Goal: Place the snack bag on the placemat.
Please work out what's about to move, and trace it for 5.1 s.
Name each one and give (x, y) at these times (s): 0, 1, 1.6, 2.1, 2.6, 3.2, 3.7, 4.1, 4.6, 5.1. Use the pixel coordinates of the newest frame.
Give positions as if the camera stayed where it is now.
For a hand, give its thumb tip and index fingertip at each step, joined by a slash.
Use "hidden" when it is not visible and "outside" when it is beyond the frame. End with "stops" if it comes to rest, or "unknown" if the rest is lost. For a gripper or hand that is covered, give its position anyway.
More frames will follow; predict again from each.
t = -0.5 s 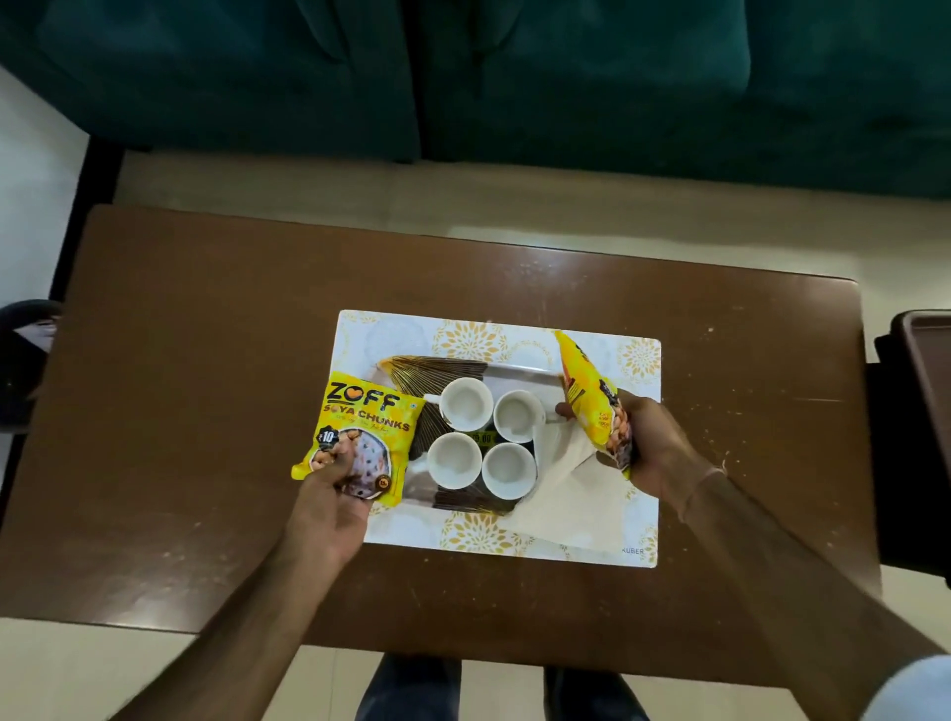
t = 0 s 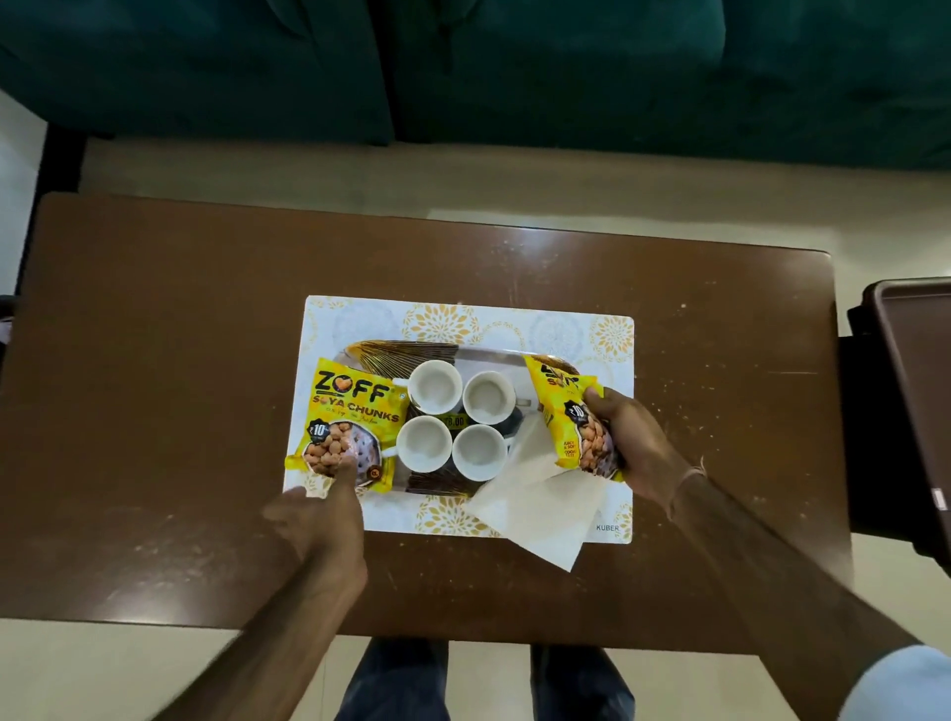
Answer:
yellow Zoff soya chunks bag: (575, 419) (555, 427) (587, 450) (602, 444) (616, 456) (634, 445) (661, 449) (599, 437) (554, 428) (556, 423)
white paper napkin: (541, 498) (516, 486) (530, 475) (526, 467) (557, 446) (571, 433) (558, 450) (529, 472) (547, 495) (543, 491)
left hand: (360, 455)/(316, 491) (549, 509)/(556, 512) (526, 466)/(551, 486) (539, 473)/(553, 504) (589, 483)/(552, 424) (597, 480)/(560, 427) (560, 490)/(559, 475) (551, 509)/(554, 483) (536, 509)/(541, 484) (538, 500)/(528, 476)
right hand: (585, 391)/(562, 394) (566, 382)/(543, 374) (602, 406)/(587, 406) (637, 409)/(632, 423) (630, 446)/(602, 442) (629, 452)/(602, 433) (650, 454)/(629, 446) (627, 429)/(613, 421) (567, 402)/(587, 412) (550, 420)/(609, 371)

